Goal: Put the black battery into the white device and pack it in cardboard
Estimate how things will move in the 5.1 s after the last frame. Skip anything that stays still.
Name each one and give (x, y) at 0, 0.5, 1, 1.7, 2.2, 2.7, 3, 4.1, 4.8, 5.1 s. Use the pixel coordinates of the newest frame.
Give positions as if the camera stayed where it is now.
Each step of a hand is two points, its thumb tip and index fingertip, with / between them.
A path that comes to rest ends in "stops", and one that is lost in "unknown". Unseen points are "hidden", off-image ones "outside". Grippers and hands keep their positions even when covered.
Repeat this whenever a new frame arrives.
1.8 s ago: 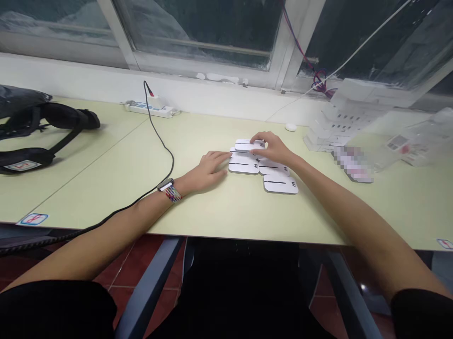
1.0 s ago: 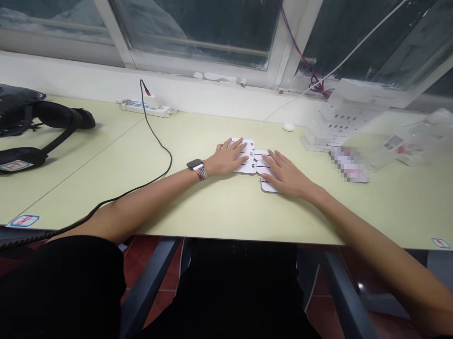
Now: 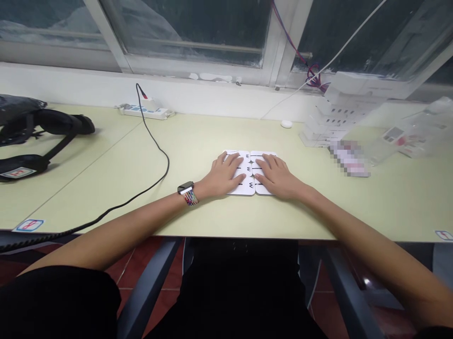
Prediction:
white device with black stripe: (241, 188) (242, 190) (237, 190) (227, 199) (230, 198) (230, 199) (229, 198) (229, 199) (229, 202) (231, 198)
white device with black stripe: (265, 188) (265, 191) (263, 192) (280, 185) stops
white back cover with blue sticker: hidden hidden hidden (226, 197) (229, 196) (229, 196) (228, 195) (229, 195) (228, 191) (242, 182)
left hand: (245, 175)/(245, 160) (246, 175)/(246, 161) (240, 166)/(245, 157) (236, 163)/(240, 165) (233, 207)/(243, 190) (233, 209)/(244, 189) (232, 209)/(245, 185) (232, 210)/(243, 184) (234, 212)/(244, 184) (236, 211)/(243, 173)
right hand: (255, 174)/(254, 163) (254, 177)/(255, 165) (251, 179)/(249, 167) (232, 187)/(229, 190) (248, 203)/(246, 209) (246, 203)/(250, 208) (247, 198)/(245, 205) (243, 206)/(241, 204) (245, 195)/(241, 200) (261, 172)/(256, 178)

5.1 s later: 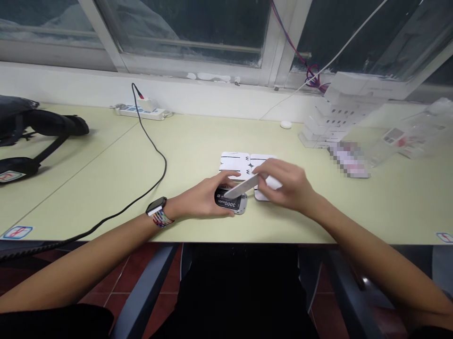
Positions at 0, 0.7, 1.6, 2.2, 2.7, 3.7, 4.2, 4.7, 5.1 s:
white back cover with blue sticker: (241, 186) (268, 170) (260, 170) stops
black battery: (228, 201) (226, 196) (227, 202) (232, 204) (234, 202) (257, 193) stops
left hand: (236, 215)/(242, 175) (217, 210)/(224, 179) (216, 206)/(226, 172) (218, 209)/(227, 167) (221, 209)/(227, 171) (220, 211)/(228, 180) stops
right hand: (261, 175)/(256, 181) (281, 168)/(274, 164) (215, 194)/(217, 200) (216, 193)/(218, 200) (219, 191)/(222, 194) (265, 200)/(262, 180) (267, 203)/(262, 184) stops

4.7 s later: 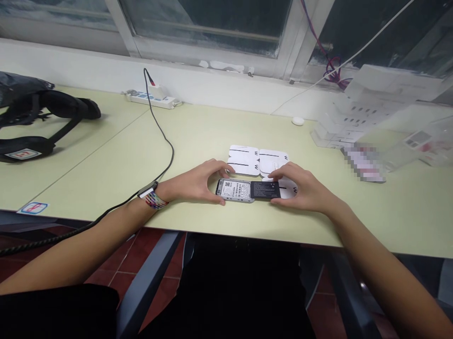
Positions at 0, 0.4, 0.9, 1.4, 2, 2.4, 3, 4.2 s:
white back cover with blue sticker: (271, 163) (271, 163) (271, 163) (271, 163) (271, 163) (271, 163) (274, 165) (236, 188)
black battery: (265, 189) (265, 190) (256, 185) (235, 183) (235, 188) (235, 189) (236, 188) hidden
right hand: (273, 200)/(270, 181) (273, 200)/(270, 182) (259, 192)/(261, 164) (227, 194)/(219, 169) (232, 193)/(228, 195) (240, 187)/(230, 183) (275, 164)/(271, 167) (246, 198)/(241, 189)

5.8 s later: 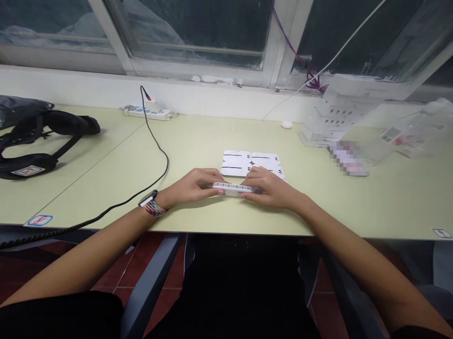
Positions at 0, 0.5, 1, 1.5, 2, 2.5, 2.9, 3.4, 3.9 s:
white device with black stripe: (233, 188) (233, 188) (230, 196) (237, 144) (236, 149) (235, 153) stops
white device with black stripe: (236, 169) (236, 169) (236, 169) (237, 171) (237, 178) (237, 185) (237, 187) (233, 185) (229, 192)
white device with black stripe: (237, 156) (237, 156) (237, 156) (237, 156) (236, 163) (235, 169) stops
left hand: (225, 194)/(232, 189) (226, 189)/(231, 190) (225, 190)/(230, 177) (227, 176)/(233, 164) (227, 181)/(233, 171) (227, 190)/(233, 179) (229, 199)/(232, 183) (221, 180)/(222, 184) (230, 205)/(235, 184)
right hand: (241, 197)/(240, 195) (241, 193)/(241, 197) (235, 209)/(231, 198) (240, 149)/(237, 145) (245, 154)/(236, 151) (245, 158)/(237, 157) (244, 156)/(236, 155) (244, 198)/(232, 180) (246, 201)/(234, 193)

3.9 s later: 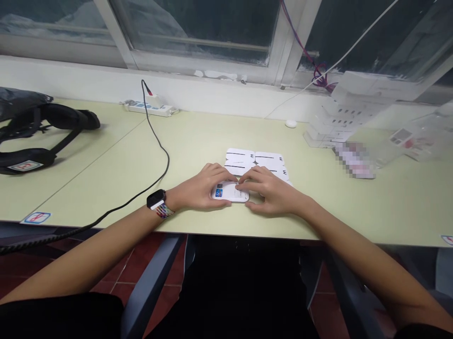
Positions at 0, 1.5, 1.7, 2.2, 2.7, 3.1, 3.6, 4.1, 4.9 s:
white back cover with blue sticker: (231, 192) (224, 191) (224, 191) (224, 191) (234, 176) (243, 161) (239, 163) (234, 163) (234, 163)
black battery: hidden hidden hidden hidden (230, 194) (231, 192) (232, 193) (231, 196) (244, 186)
left hand: (231, 205)/(237, 184) (224, 202)/(239, 180) (228, 204)/(238, 177) (228, 204)/(236, 178) (231, 207)/(239, 175) (225, 207)/(228, 173) (222, 205)/(225, 179) (221, 205)/(230, 170) (222, 205)/(229, 170)
right hand: (249, 202)/(236, 193) (246, 198)/(240, 200) (241, 207)/(236, 197) (248, 190)/(241, 197) (260, 171)/(249, 174) (258, 157)/(253, 160) (252, 162)/(252, 161) (221, 191)/(227, 193) (240, 193)/(247, 186)

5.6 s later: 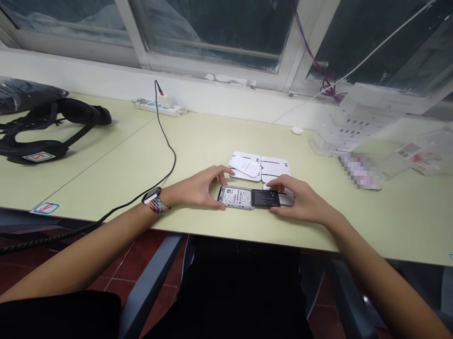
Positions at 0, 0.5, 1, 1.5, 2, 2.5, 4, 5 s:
white back cover with blue sticker: (246, 167) (246, 167) (246, 167) (246, 167) (246, 167) (246, 167) (236, 192) (236, 195)
black battery: (265, 198) (265, 198) (266, 198) (266, 198) (244, 188) (242, 191) hidden hidden
left hand: (226, 210)/(234, 177) (226, 210)/(235, 177) (226, 210)/(235, 177) (227, 209)/(235, 177) (227, 209)/(235, 176) (227, 210)/(236, 177) (228, 208)/(233, 182) (225, 204)/(243, 183)
right hand: (274, 207)/(268, 190) (275, 207)/(267, 191) (275, 207)/(267, 191) (274, 206)/(268, 190) (246, 197)/(241, 165) (242, 199)/(227, 172) (247, 186)/(243, 190) (251, 206)/(239, 190)

